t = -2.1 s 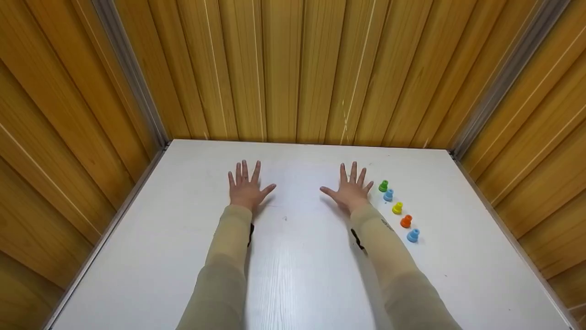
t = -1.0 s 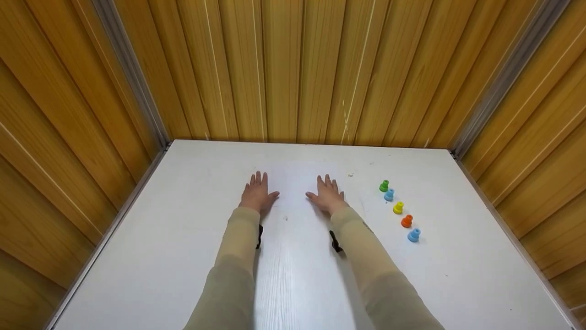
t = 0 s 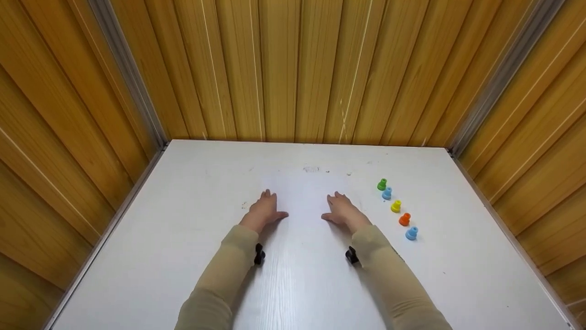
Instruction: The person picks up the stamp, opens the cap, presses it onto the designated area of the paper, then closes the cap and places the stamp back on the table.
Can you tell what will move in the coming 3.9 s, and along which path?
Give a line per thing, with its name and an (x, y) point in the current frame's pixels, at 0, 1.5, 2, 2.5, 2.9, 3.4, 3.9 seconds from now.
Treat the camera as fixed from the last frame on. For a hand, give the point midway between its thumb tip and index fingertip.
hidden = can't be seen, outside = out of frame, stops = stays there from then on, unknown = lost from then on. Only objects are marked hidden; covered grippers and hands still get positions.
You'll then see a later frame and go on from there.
white sheet of paper: (303, 200) (311, 218) stops
left hand: (285, 207) (291, 229) stops
right hand: (330, 208) (365, 215) (416, 222) (416, 231) (414, 233) (414, 234) (415, 224)

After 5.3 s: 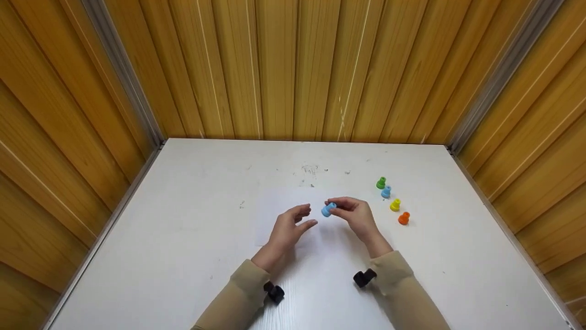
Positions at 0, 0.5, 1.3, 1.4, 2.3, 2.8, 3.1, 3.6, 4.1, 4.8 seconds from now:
light blue stamp: (329, 209) (317, 211) (317, 211) (317, 211) (315, 196) (300, 188) (295, 193) (292, 197) stops
light blue stamp cap: (325, 213) (312, 214) (311, 215) (311, 215) (289, 200) (278, 199) stops
left hand: (318, 216) (321, 216) (319, 216) (319, 217) (296, 203) (283, 201) stops
right hand: (333, 207) (323, 211) (322, 212) (322, 212) (320, 196) (304, 188) (298, 194) (295, 199) stops

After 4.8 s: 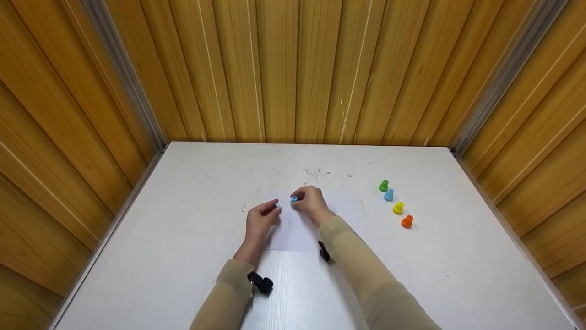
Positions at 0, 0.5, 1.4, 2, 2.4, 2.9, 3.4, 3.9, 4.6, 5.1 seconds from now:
light blue stamp: (294, 201) (293, 201) (294, 201) (295, 194) (315, 191) (305, 205) (302, 208) (301, 208) (303, 208) (308, 203)
light blue stamp cap: (277, 204) (278, 205) (277, 205) (278, 205) (282, 203) (296, 208) (297, 211) (295, 210) (298, 211) (304, 206)
left hand: (283, 207) (284, 207) (283, 207) (283, 206) (288, 207) (299, 212) (301, 213) (301, 214) (296, 214) (292, 228)
right hand: (297, 205) (297, 205) (297, 205) (299, 196) (319, 192) (309, 206) (306, 210) (305, 211) (307, 208) (314, 205)

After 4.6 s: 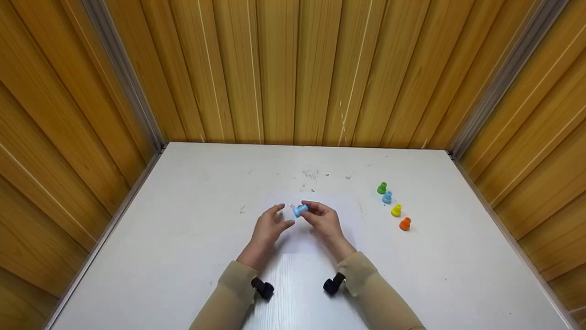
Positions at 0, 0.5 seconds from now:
left hand: (294, 216) (291, 230)

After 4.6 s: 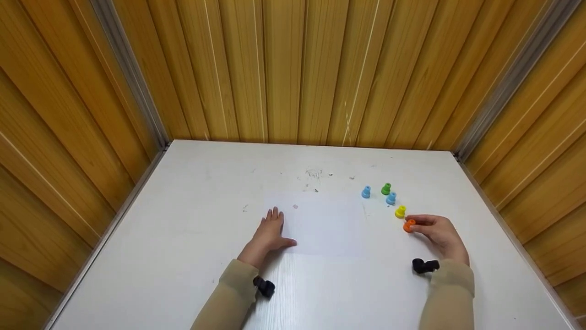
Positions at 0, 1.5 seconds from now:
orange stamp: (409, 225) (394, 207)
orange stamp cap: (407, 229) (390, 212)
right hand: (412, 225) (399, 206)

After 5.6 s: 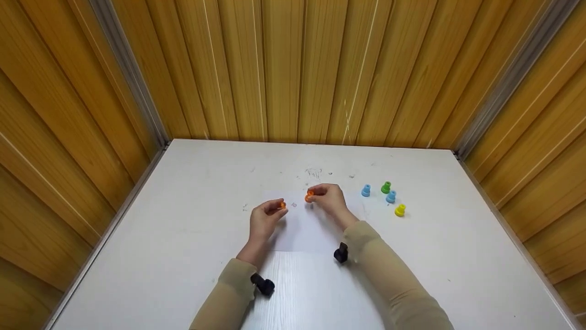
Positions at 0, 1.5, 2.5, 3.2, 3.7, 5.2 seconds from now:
orange stamp: (309, 196) (308, 201) (307, 202) (308, 196) (315, 195) (306, 210)
orange stamp cap: (283, 204) (284, 207) (284, 207) (285, 207) (292, 208) (300, 212)
left hand: (290, 208) (292, 210) (291, 210) (293, 209) (300, 212) (307, 216)
right hand: (313, 198) (311, 206) (311, 206) (312, 198) (320, 197) (310, 212)

